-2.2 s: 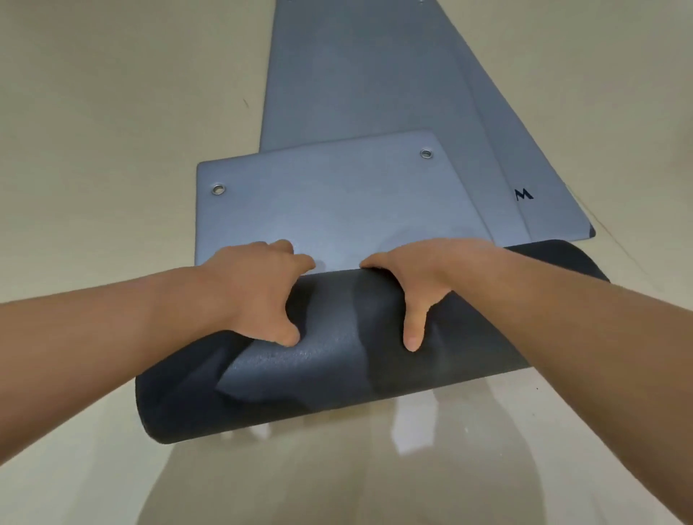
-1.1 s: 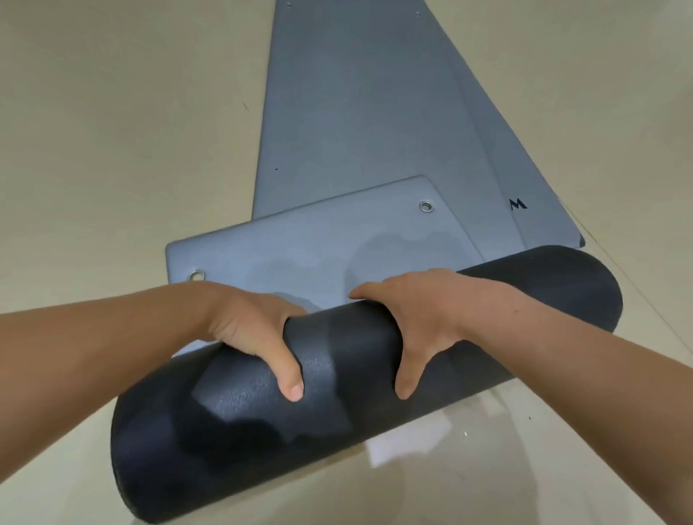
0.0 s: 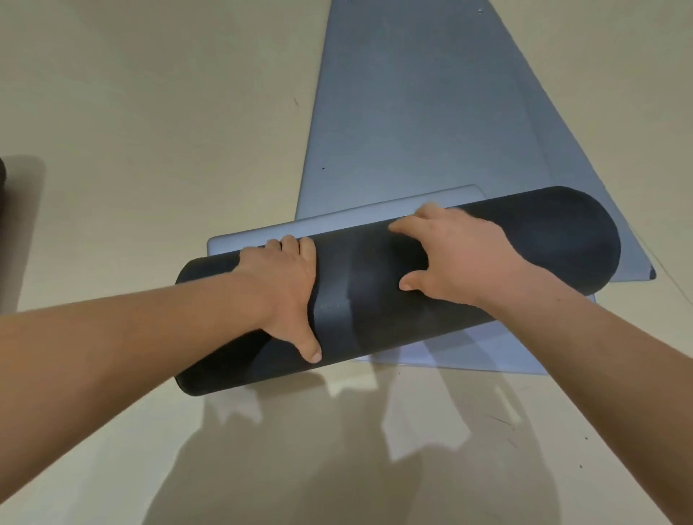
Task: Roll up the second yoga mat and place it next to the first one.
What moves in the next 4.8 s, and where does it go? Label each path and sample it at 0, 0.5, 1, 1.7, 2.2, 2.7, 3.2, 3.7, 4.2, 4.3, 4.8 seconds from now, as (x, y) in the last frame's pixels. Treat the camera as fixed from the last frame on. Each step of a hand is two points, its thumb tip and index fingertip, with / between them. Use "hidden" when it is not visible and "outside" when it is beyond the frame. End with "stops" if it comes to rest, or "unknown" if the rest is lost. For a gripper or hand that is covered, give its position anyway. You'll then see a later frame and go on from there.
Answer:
black and blue-grey yoga mat: (390, 287) (378, 271) (385, 289) (359, 260) (332, 254) (177, 319) (143, 319) (29, 334) (9, 334) outside outside
left hand: (320, 364)/(303, 261) (321, 311)/(314, 263) (327, 304)/(311, 279) (292, 322)/(295, 261) (265, 317)/(266, 264) (110, 398)/(98, 354) (103, 364)/(115, 348) (22, 400)/outside outside outside outside
right hand: (388, 289)/(385, 220) (394, 322)/(385, 224) (400, 274)/(477, 234) (355, 283)/(418, 280) (306, 301)/(341, 288) (120, 347)/(244, 267) (178, 307)/(221, 284) (26, 308)/(86, 278) outside/(76, 252) outside/(34, 252) outside

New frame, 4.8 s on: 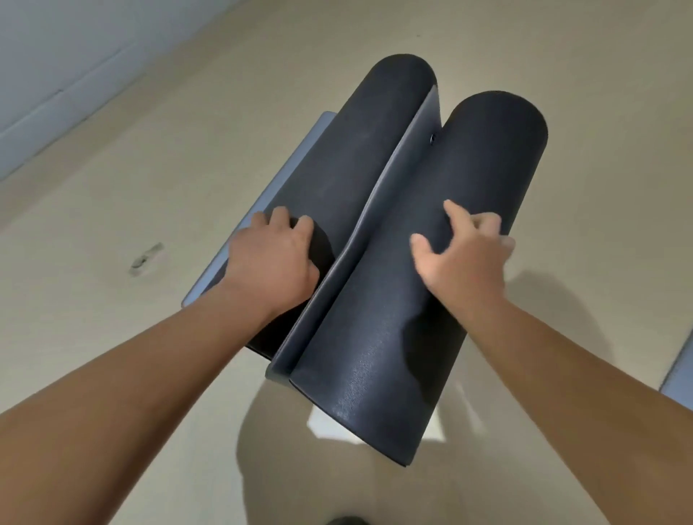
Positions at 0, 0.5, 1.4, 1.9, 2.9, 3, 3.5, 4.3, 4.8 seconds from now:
black and blue-grey yoga mat: (330, 195) (301, 184) (273, 174) (276, 172) (283, 182) stops
black and blue-grey yoga mat: (412, 271) (388, 254) (351, 233) (351, 233) (389, 239) (387, 236) (379, 232) (390, 238) (384, 234)
left hand: (315, 259)/(303, 222) (293, 253)/(234, 205) (260, 233)/(223, 199) (260, 221)/(234, 186) (379, 302)/(354, 247) (371, 299)/(352, 217) (346, 299)/(333, 222) (408, 342)/(341, 258) (362, 320)/(326, 254)
right hand: (411, 231)/(452, 197) (367, 222)/(462, 210) (320, 208)/(374, 162) (369, 173)/(424, 147) (388, 263)/(419, 259) (376, 265)/(434, 239) (348, 270)/(423, 232) (381, 289)/(386, 300) (359, 301)/(417, 288)

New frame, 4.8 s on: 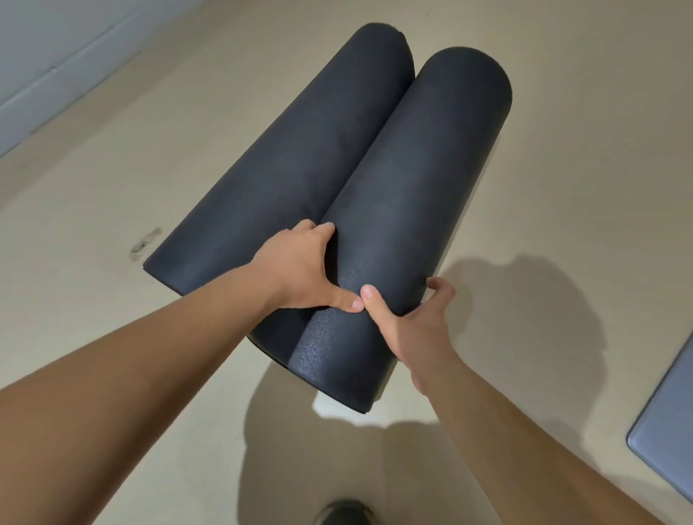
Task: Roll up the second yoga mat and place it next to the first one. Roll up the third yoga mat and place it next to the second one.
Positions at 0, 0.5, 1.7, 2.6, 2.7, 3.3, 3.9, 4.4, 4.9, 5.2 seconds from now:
black and blue-grey yoga mat: (390, 222) (432, 222) hidden hidden hidden hidden hidden hidden hidden outside
black and blue-grey yoga mat: (669, 422) (669, 422) outside outside outside outside outside outside outside outside
left hand: (366, 310)/(330, 241) (400, 255)/(375, 213) outside outside outside outside outside outside outside outside
right hand: (364, 290)/(422, 278) (418, 290)/(433, 296) outside outside outside outside outside outside outside outside

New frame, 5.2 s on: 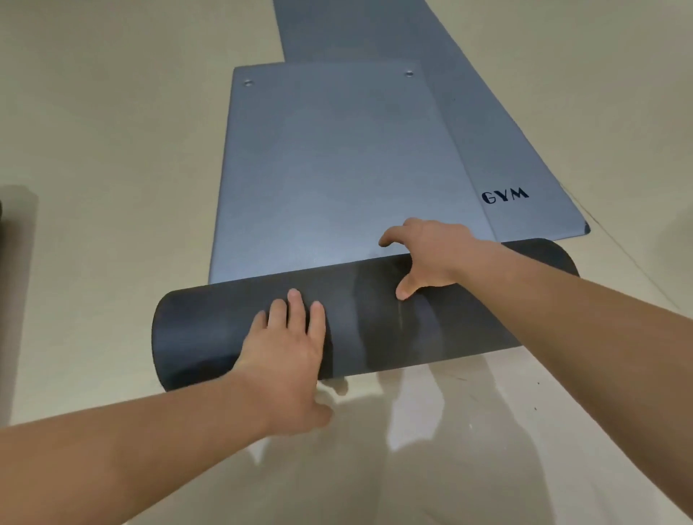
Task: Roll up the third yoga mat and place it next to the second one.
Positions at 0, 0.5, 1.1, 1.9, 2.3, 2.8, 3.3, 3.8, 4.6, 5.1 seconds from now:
black and blue-grey yoga mat: (357, 303) (369, 300) (371, 316) (358, 301) (354, 279) (348, 241) (366, 353) (362, 301) (392, 350) (419, 313)
left hand: (328, 395)/(318, 303) (326, 362)/(330, 267) (315, 364)/(338, 316) (306, 350)/(312, 283) (304, 366)/(279, 262) (287, 299)/(278, 247) (285, 376)/(306, 336) (295, 384)/(293, 270) (307, 379)/(334, 326) (340, 356)/(333, 275)
right hand: (398, 297)/(375, 238) (400, 353)/(374, 262) (420, 368)/(375, 294) (367, 369)/(359, 251) (353, 317)/(331, 221) (353, 299)/(340, 210) (391, 381)/(356, 285) (351, 324)/(334, 245) (429, 386)/(385, 281) (411, 361)/(380, 248)

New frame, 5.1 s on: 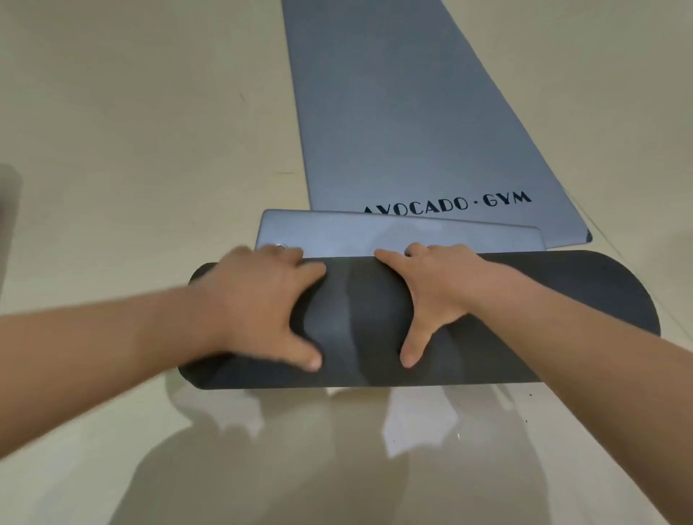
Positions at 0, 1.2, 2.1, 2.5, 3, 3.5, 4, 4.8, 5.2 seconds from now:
black and blue-grey yoga mat: (412, 319) (408, 274) (289, 270) (236, 251) (240, 245) (248, 250) (203, 232) (158, 239) (129, 255)
left hand: (325, 362)/(323, 275) (353, 364)/(329, 258) (209, 308)/(195, 267) (185, 341)/(166, 273) (127, 463)/(129, 328) (187, 443)/(135, 363) (98, 346)/(73, 297) (57, 344)/(66, 299) (33, 347)/(34, 310)
right hand: (400, 371)/(374, 248) (445, 230)/(533, 205) (257, 250)/(306, 212) (255, 255)/(269, 279) (238, 265)/(250, 281) (243, 299)/(257, 312) (100, 257)/(219, 269) (86, 243)/(161, 258) (24, 298)/(152, 231)

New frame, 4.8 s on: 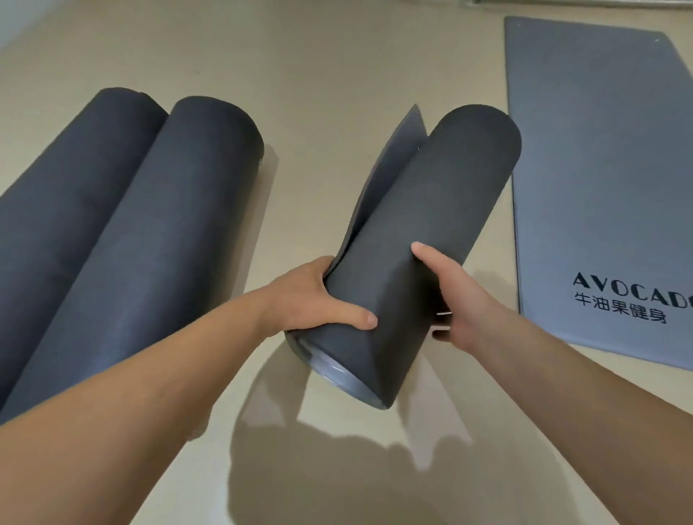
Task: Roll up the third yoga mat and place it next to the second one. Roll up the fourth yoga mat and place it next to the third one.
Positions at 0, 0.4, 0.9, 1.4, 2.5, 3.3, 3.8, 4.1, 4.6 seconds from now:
black and blue-grey yoga mat: (409, 249) (379, 254) (359, 254) (313, 278) (276, 258) stops
left hand: (373, 324)/(355, 282) (335, 314)/(325, 281) (346, 300)/(312, 280) (303, 308)/(257, 303) (446, 234)/(431, 224) (355, 248)/(340, 241) (536, 276)/(526, 242) (674, 322)/(653, 285) (647, 328)/(622, 309)
right hand: (406, 247)/(422, 270) (368, 280)/(422, 245) (360, 258)/(402, 272) (294, 287)/(342, 272) (430, 275)/(447, 285) (356, 276)/(363, 289) (552, 293)/(555, 297) (657, 313)/(655, 313) (683, 345)/(668, 340)

